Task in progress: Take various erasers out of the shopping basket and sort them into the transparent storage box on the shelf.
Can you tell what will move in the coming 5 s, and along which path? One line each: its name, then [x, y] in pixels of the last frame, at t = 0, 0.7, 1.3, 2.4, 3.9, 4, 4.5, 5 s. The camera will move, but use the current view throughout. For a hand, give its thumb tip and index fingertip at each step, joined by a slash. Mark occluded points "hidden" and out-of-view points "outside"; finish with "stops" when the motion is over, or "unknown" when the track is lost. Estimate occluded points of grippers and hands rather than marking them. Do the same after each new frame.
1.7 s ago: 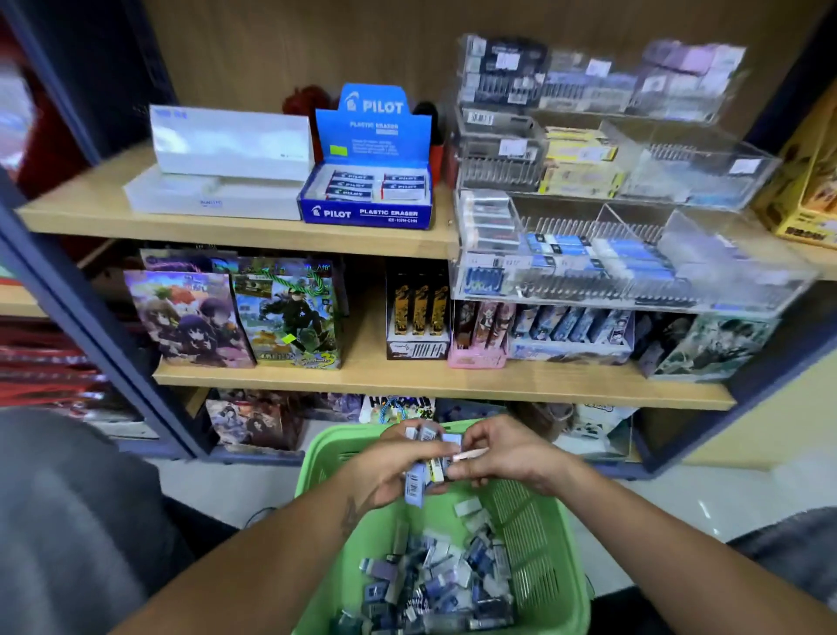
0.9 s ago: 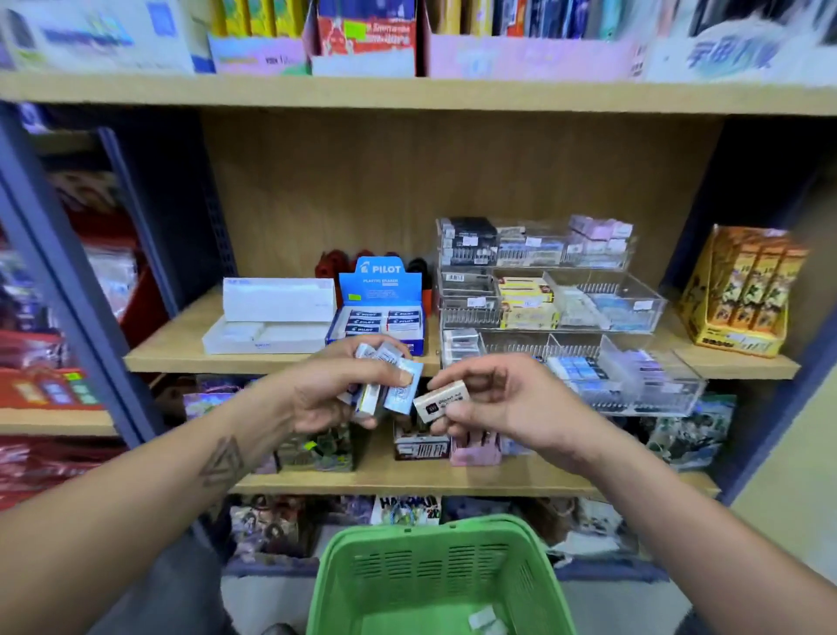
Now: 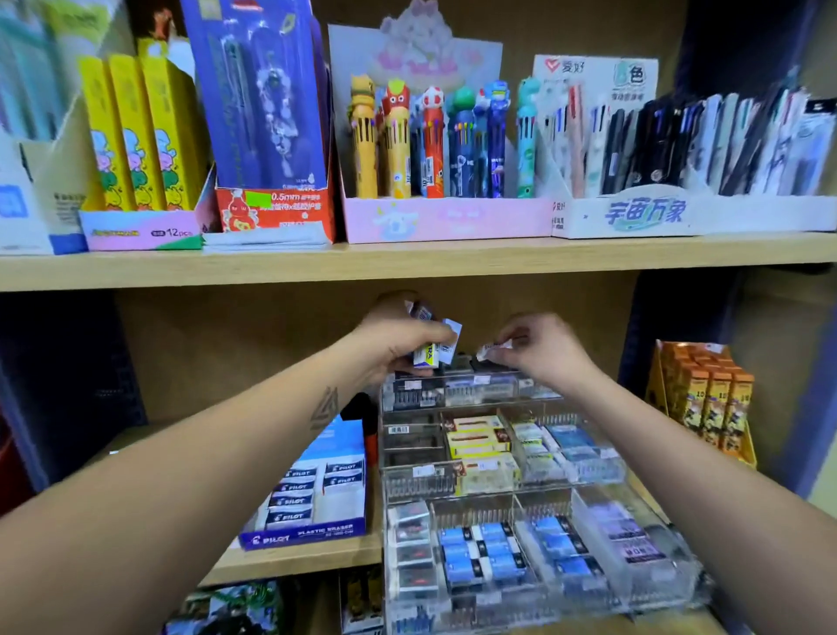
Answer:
handful of assorted erasers: [429, 340] [417, 344] [422, 346] [410, 351] [418, 346] [419, 346] [436, 368] [441, 397]
white eraser with black label: [493, 350] [448, 364] hidden hidden hidden hidden hidden hidden
pale blue eraser: [449, 340] [435, 334] [451, 327] [461, 367] hidden hidden hidden hidden
eraser with yellow label: [426, 354] [421, 352] [428, 351] [411, 351] [426, 341] [427, 342] [449, 355] [495, 375]
left hand: [458, 338]/[441, 323] [443, 333]/[423, 325] [455, 326]/[439, 328] [438, 339]/[427, 335] [445, 333]/[435, 335] [447, 333]/[437, 335] [451, 310]/[456, 349] [482, 371]/[475, 375]
right hand: [479, 355]/[493, 351] [451, 369]/[454, 359] [449, 349]/[447, 316] [490, 363]/[458, 368] [499, 350]/[488, 351] [493, 342]/[481, 341] [461, 363]/[456, 355] [507, 396]/[496, 373]

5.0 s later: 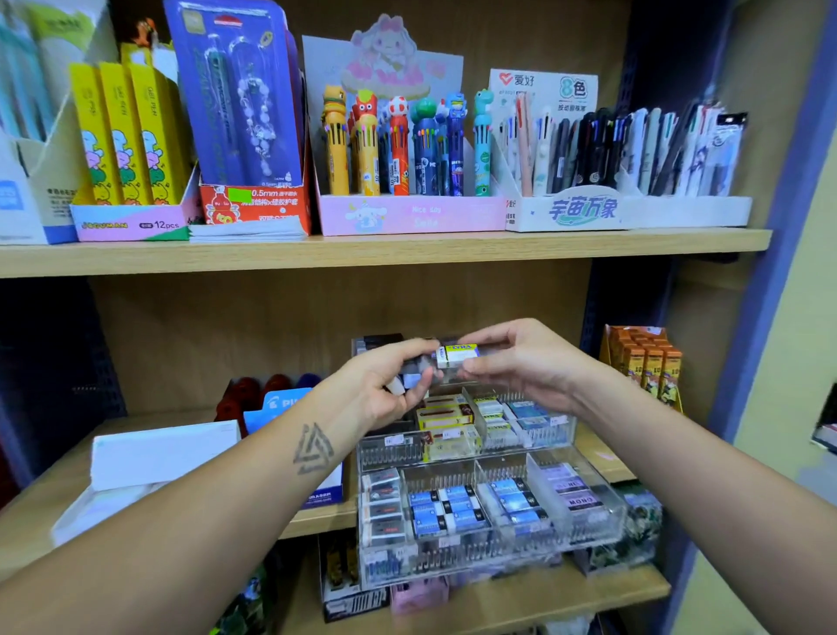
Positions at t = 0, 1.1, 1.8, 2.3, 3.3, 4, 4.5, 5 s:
handful of assorted erasers: [411, 376] [425, 392] [402, 334] [403, 349] [413, 346] [410, 355] [409, 354] [399, 348]
dark-sleeved eraser: hidden [435, 397] [464, 340] [454, 342] [458, 344] hidden hidden hidden
pale blue eraser: hidden hidden hidden hidden hidden [421, 340] [437, 318] [469, 342]
left hand: [446, 351]/[440, 355] [452, 384]/[457, 378] [420, 317]/[416, 322] [419, 335]/[418, 340] [420, 340]/[424, 337] [427, 348]/[422, 338] [433, 331]/[432, 324] [414, 337]/[412, 329]
right hand: [468, 372]/[459, 353] [448, 405]/[447, 378] [482, 338]/[463, 333] [476, 335]/[457, 339] [471, 351]/[466, 341] [450, 336]/[435, 324] [446, 328]/[444, 307] [476, 344]/[464, 334]

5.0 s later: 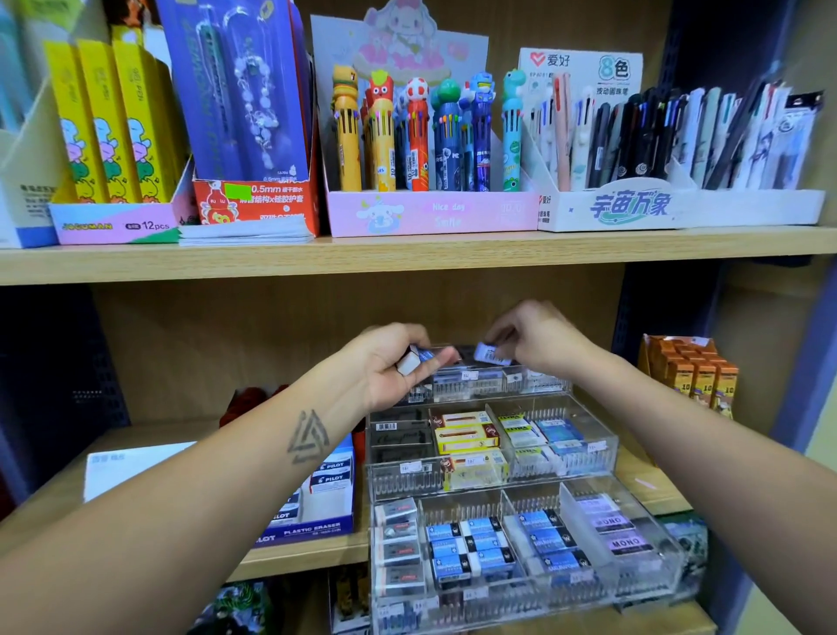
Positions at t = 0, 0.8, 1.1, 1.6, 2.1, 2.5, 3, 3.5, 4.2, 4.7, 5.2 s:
handful of assorted erasers: [415, 360] [411, 365] [420, 367] [430, 375] hidden hidden hidden hidden hidden hidden hidden
pale blue eraser: [492, 354] [486, 373] [486, 388] [486, 388] hidden hidden hidden hidden hidden hidden hidden
small blue and white eraser: hidden [423, 359] [433, 361] [449, 366] [471, 369] [495, 443] [465, 511] hidden hidden hidden hidden
navy and white Pilot eraser: hidden [401, 369] [410, 373] [425, 379] [417, 384] [439, 435] [407, 489] [406, 489] [284, 460] [303, 487] [300, 490]
left hand: [431, 348]/[429, 339] [430, 349]/[435, 350] [439, 350]/[441, 354] [454, 356]/[463, 357] [459, 360]/[460, 361] [439, 443]/[461, 435] [401, 504]/[409, 479] [382, 521]/[400, 485] [249, 456]/[247, 438] [281, 510]/[274, 520] [276, 512]/[266, 525]
right hand: [499, 356]/[486, 344] [503, 355]/[482, 363] [496, 363]/[478, 371] [449, 366]/[447, 346] [478, 377]/[451, 359] [509, 442]/[496, 423] [474, 522]/[475, 500] [456, 519]/[449, 518] [287, 470]/[298, 448] [324, 464]/[318, 464] [318, 468]/[308, 469]

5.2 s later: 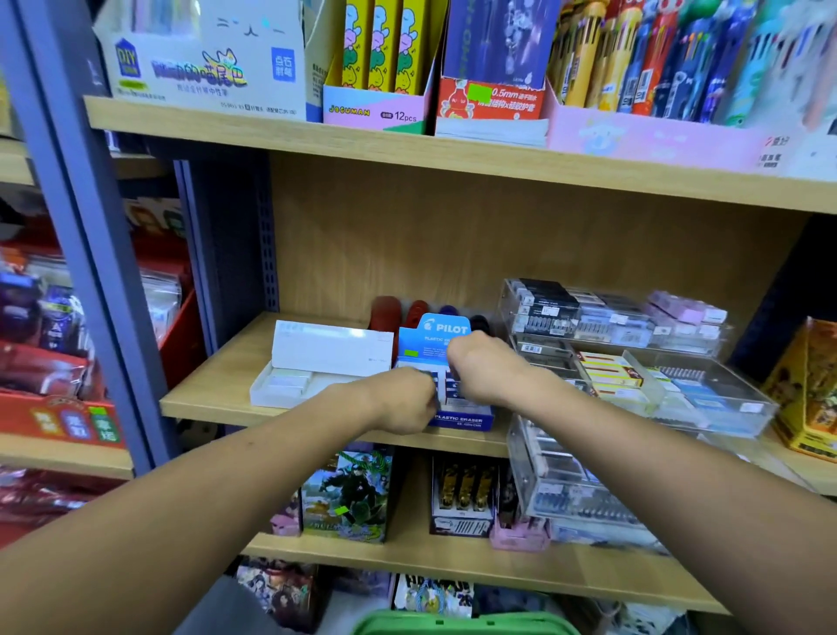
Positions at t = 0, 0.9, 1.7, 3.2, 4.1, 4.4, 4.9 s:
handful of mixed erasers: hidden hidden hidden outside outside outside [457, 516]
pale blue eraser with barcode: hidden hidden hidden hidden outside outside [522, 536]
left hand: [432, 399]/[418, 408] outside outside outside outside outside [481, 535]/[490, 519]
right hand: [471, 371]/[459, 371] outside outside outside outside outside [532, 551]/[536, 534]

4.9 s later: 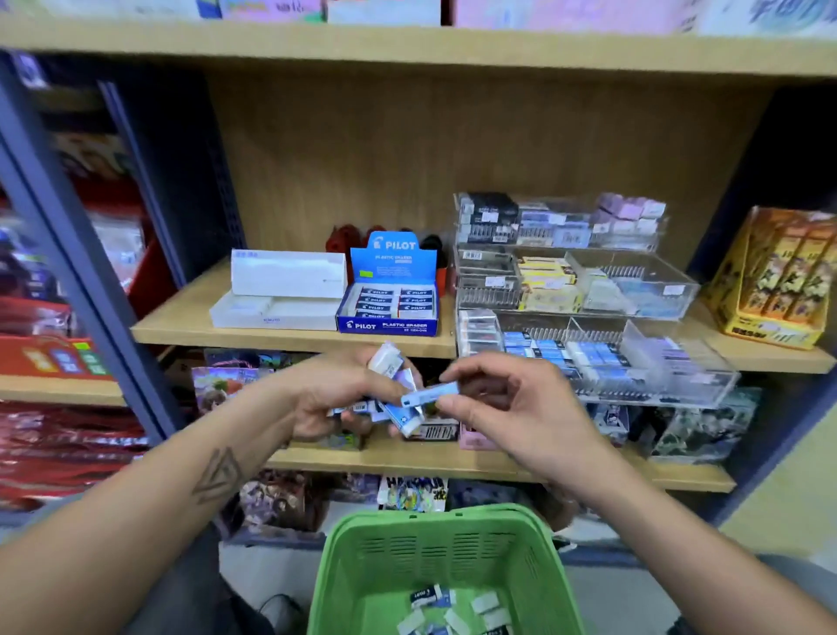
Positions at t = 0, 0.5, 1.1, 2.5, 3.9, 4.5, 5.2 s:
handful of mixed erasers: [387, 390] [438, 213] [506, 158] [496, 169] [501, 168] [501, 168] [509, 178]
pale blue eraser with barcode: [430, 393] [502, 206] [586, 177] [542, 201] [545, 212] [539, 219] hidden
small blue and white eraser: [403, 418] [460, 236] [521, 174] [516, 175] [518, 178] [519, 179] [534, 188]
left hand: [408, 404]/[417, 392] [466, 221]/[468, 218] [531, 163]/[520, 159] [516, 168]/[510, 165] [519, 170]/[510, 163] [519, 170]/[510, 163] [539, 170]/[523, 173]
right hand: [440, 405]/[441, 388] [514, 237]/[520, 197] [588, 189]/[595, 175] [543, 198]/[532, 184] [559, 204]/[550, 202] [574, 206]/[540, 215] [537, 199]/[547, 179]

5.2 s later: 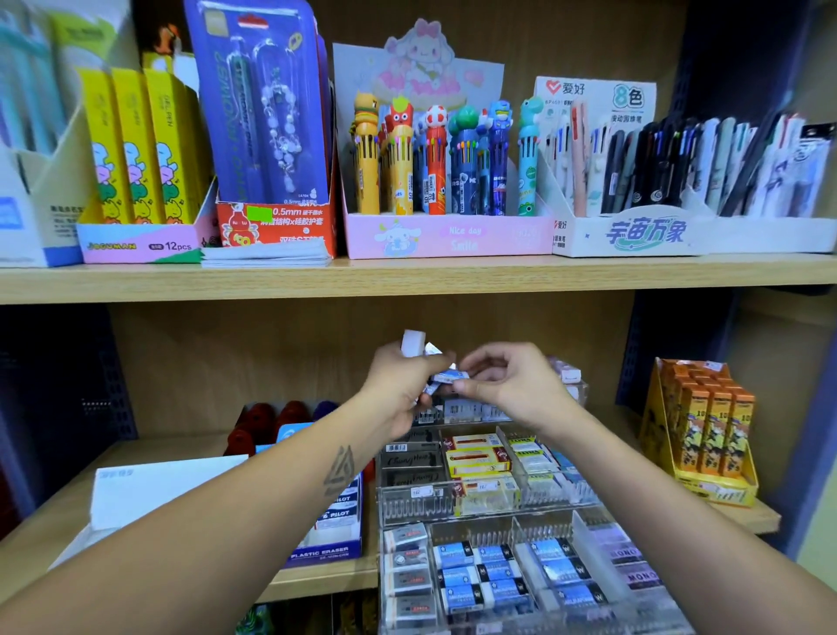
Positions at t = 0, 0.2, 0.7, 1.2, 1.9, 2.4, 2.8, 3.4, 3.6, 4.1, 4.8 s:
handful of mixed erasers: [424, 367] [409, 380] [430, 434] [413, 501] [396, 531] [480, 501] [555, 545] [527, 539] [526, 543] [509, 528] [417, 516]
small blue and white eraser: [450, 377] [464, 386] [475, 437] [486, 526] hidden hidden hidden hidden hidden hidden hidden
purple Mono eraser: hidden [430, 384] [460, 449] [434, 515] [443, 528] [535, 493] [628, 534] [605, 529] [602, 531] [602, 531] hidden
small blue and white eraser: hidden hidden hidden hidden hidden hidden hidden [557, 518] [569, 533] [562, 530] [484, 550]
left hand: [453, 359]/[438, 359] [436, 370]/[423, 372] [464, 441]/[453, 436] [439, 495]/[429, 492] [434, 525]/[434, 520] [516, 496]/[513, 505] [576, 522]/[587, 533] [548, 539]/[557, 528] [558, 529]/[564, 529] [535, 541]/[541, 516] [442, 513]/[446, 502]
right hand: [454, 391]/[461, 370] [470, 407]/[477, 384] [485, 451]/[473, 435] [488, 540]/[485, 509] [478, 554]/[449, 532] [535, 513]/[523, 480] [647, 534]/[641, 526] [634, 520]/[624, 525] [629, 534]/[617, 526] [643, 527]/[629, 532] [480, 544]/[467, 530]

